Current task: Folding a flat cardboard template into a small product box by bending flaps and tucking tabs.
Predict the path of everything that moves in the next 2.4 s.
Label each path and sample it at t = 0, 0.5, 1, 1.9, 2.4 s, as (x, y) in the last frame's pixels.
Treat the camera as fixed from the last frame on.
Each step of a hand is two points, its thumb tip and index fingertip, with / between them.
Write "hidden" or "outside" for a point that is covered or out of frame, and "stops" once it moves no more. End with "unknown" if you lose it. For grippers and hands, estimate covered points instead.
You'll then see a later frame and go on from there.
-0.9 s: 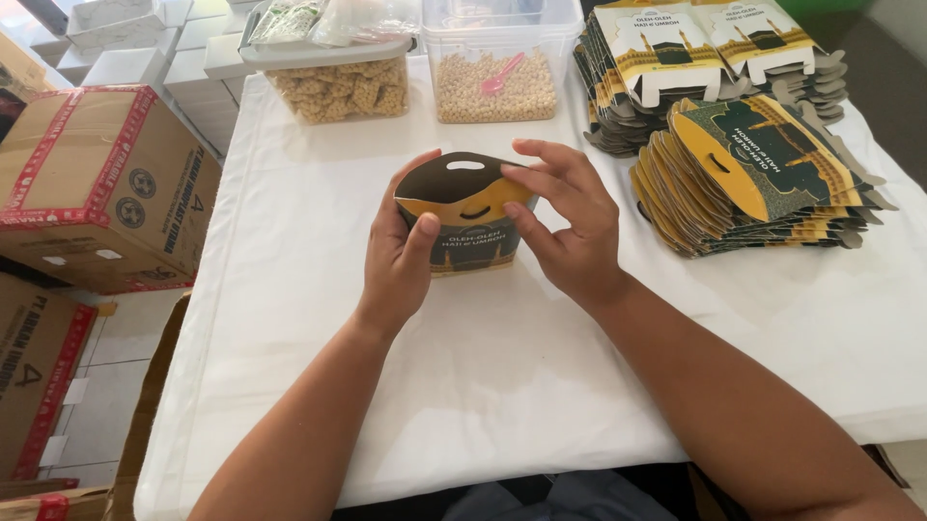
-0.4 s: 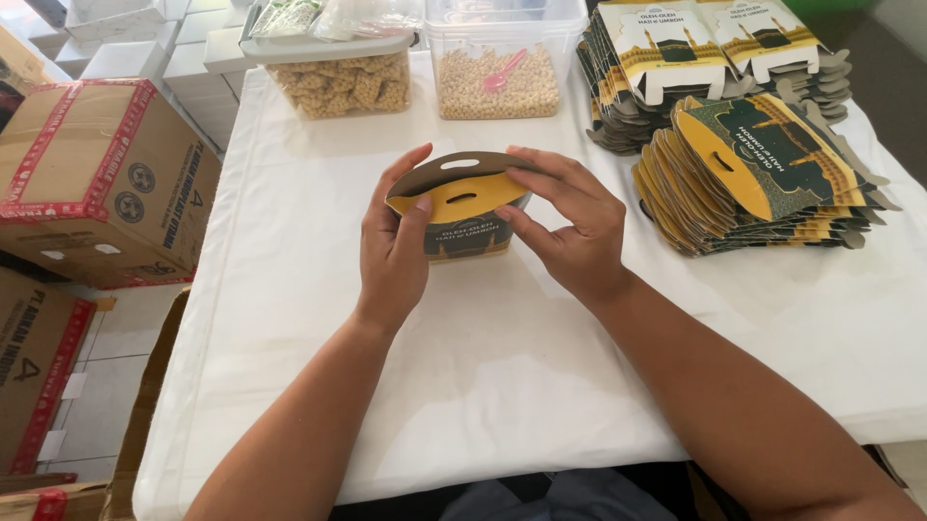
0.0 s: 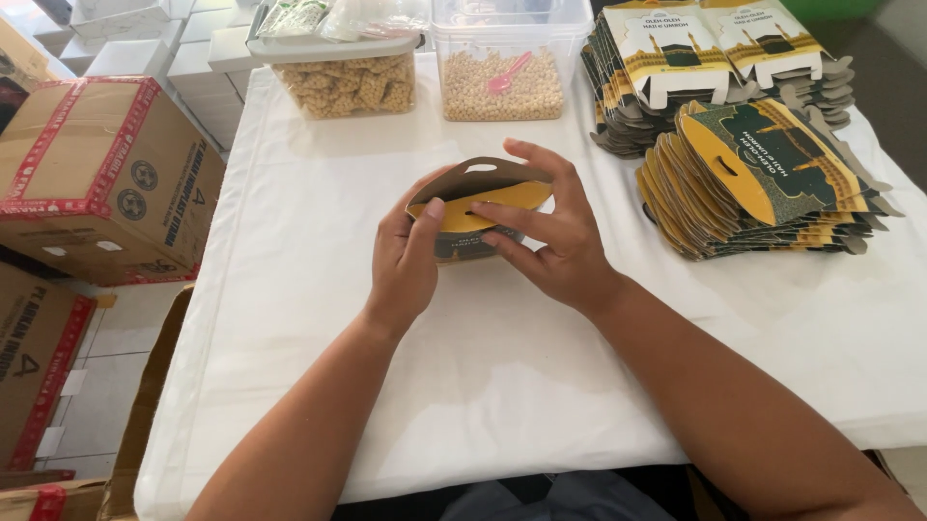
left hand: (439, 201)/(466, 164) (425, 194)/(463, 184) (415, 191)/(454, 178) (443, 196)/(430, 219) (449, 206)/(428, 146)
right hand: (483, 231)/(475, 208) (505, 212)/(511, 173) (503, 218)/(524, 175) (474, 233)/(453, 200) (518, 201)/(537, 189)

